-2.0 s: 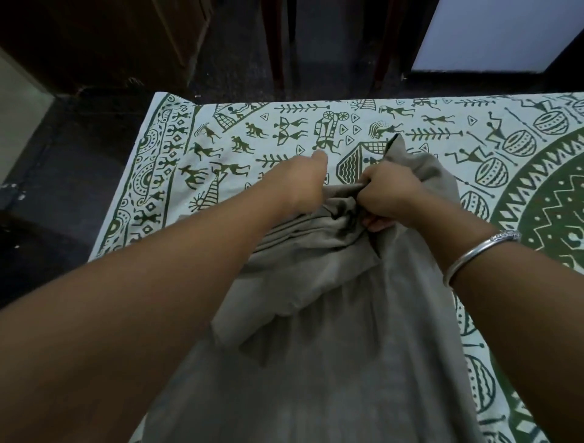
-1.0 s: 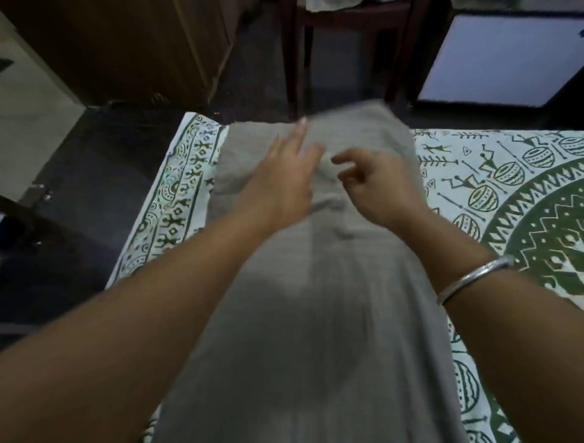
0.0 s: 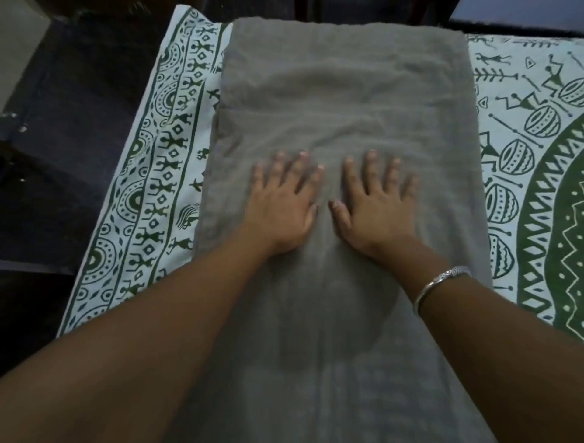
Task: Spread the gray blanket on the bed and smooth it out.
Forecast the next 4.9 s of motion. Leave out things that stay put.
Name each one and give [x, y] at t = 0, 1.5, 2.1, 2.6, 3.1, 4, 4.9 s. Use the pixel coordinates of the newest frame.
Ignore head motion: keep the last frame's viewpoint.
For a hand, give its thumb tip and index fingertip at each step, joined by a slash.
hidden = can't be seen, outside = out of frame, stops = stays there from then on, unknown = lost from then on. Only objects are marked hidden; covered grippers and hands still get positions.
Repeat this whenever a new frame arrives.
gray blanket: [333, 237] [363, 197] [335, 236] stops
green and white patterned bedsheet: [538, 201] [538, 201] [538, 201] [538, 201] [538, 201] [538, 201] outside
left hand: [316, 203]/[317, 161] [320, 67]/[278, 18] [342, 225]/[321, 177] [399, 318]/[374, 264] outside outside outside
right hand: [332, 199]/[352, 158] [341, 89]/[364, 40] [363, 212]/[392, 171] [431, 307]/[471, 269] outside outside outside

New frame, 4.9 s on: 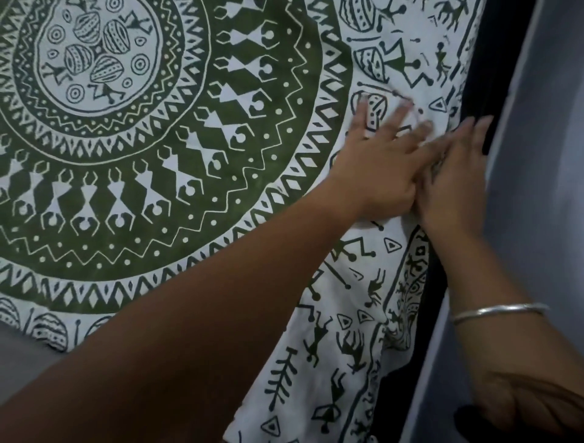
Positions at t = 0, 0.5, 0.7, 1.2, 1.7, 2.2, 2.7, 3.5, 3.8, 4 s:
green and white patterned bedsheet: [182, 155] [191, 160] [185, 154] [190, 94] [207, 81] [217, 71] [254, 46] outside outside outside
left hand: [418, 168]/[443, 124] [433, 162]/[443, 114] [399, 138]/[412, 96] [381, 57]/[386, 31] [370, 96]/[365, 14] [380, 84]/[373, 4] outside outside outside outside
right hand: [418, 143]/[472, 110] [464, 152]/[467, 128] [418, 117]/[433, 82] [390, 82]/[402, 42] [373, 105]/[384, 26] [382, 88]/[391, 13] outside outside outside outside

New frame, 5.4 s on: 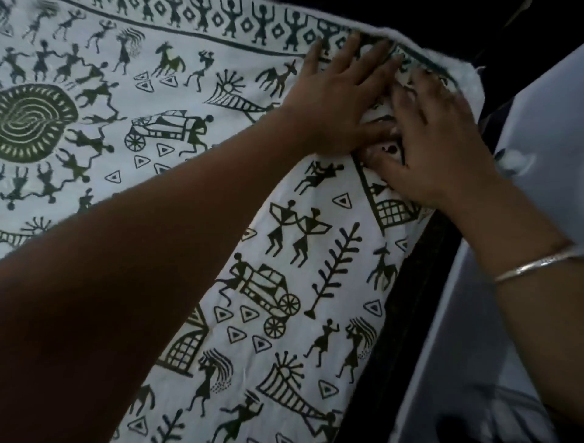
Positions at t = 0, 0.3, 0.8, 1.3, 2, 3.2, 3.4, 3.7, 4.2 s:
green and white patterned bedsheet: [219, 174] [214, 168] [186, 145] [192, 176] [203, 181] hidden hidden hidden [151, 232]
left hand: [394, 125]/[394, 52] [393, 101]/[392, 37] [353, 99]/[353, 45] [307, 68]/[292, 6] [305, 35]/[300, 2] unknown
right hand: [365, 143]/[396, 74] [358, 129]/[411, 54] [329, 129]/[351, 59] [333, 91]/[346, 47] [302, 60]/[325, 18] unknown

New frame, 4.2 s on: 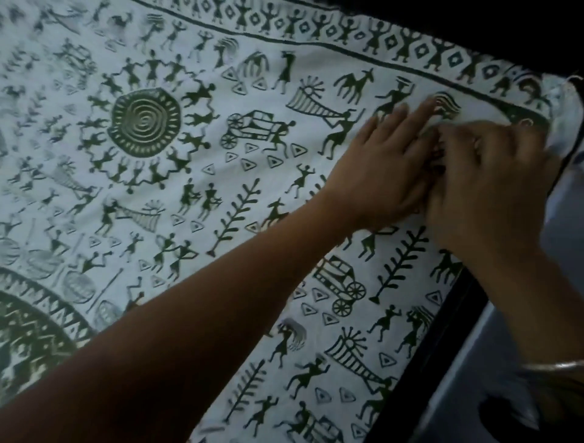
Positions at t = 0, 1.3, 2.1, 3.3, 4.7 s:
green and white patterned bedsheet: [210, 201] [210, 201] [210, 201] [210, 201] outside

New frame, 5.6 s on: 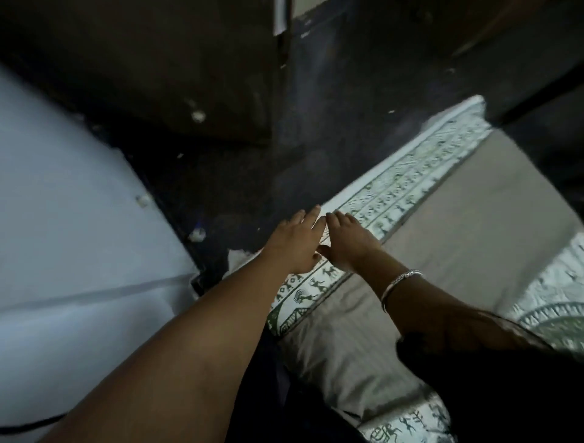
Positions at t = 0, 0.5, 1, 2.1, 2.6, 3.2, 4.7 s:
gray blanket: [447, 265] [447, 265] [447, 265] [447, 265] [447, 265] [447, 265] [341, 328]
left hand: [320, 254]/[323, 212] [423, 264]/[464, 218] [424, 265]/[469, 228] [407, 151]/[465, 140] [455, 135]/[515, 134] [521, 199]/[568, 231] [396, 431]/[399, 441]
right hand: [315, 244]/[328, 208] [426, 243]/[468, 218] [448, 248]/[491, 228] [425, 138]/[471, 156] [469, 129]/[510, 147] [539, 200]/[561, 241] outside

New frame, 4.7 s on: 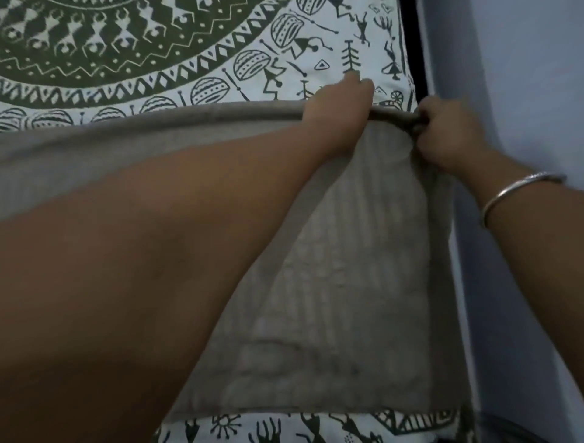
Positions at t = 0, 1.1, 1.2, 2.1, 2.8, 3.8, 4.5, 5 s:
gray blanket: [310, 256] [225, 234] [227, 235] [216, 242] [120, 242] [116, 256] [87, 255] [96, 257]
left hand: [349, 105]/[354, 91] [374, 381]/[356, 305] [381, 405]/[367, 322] [170, 327]/[144, 273] [27, 320]/[25, 269] outside outside outside
right hand: [417, 123]/[416, 112] [389, 311]/[430, 268] [397, 319]/[437, 279] [195, 318]/[232, 261] [47, 276]/[94, 222] outside outside outside/[28, 302]

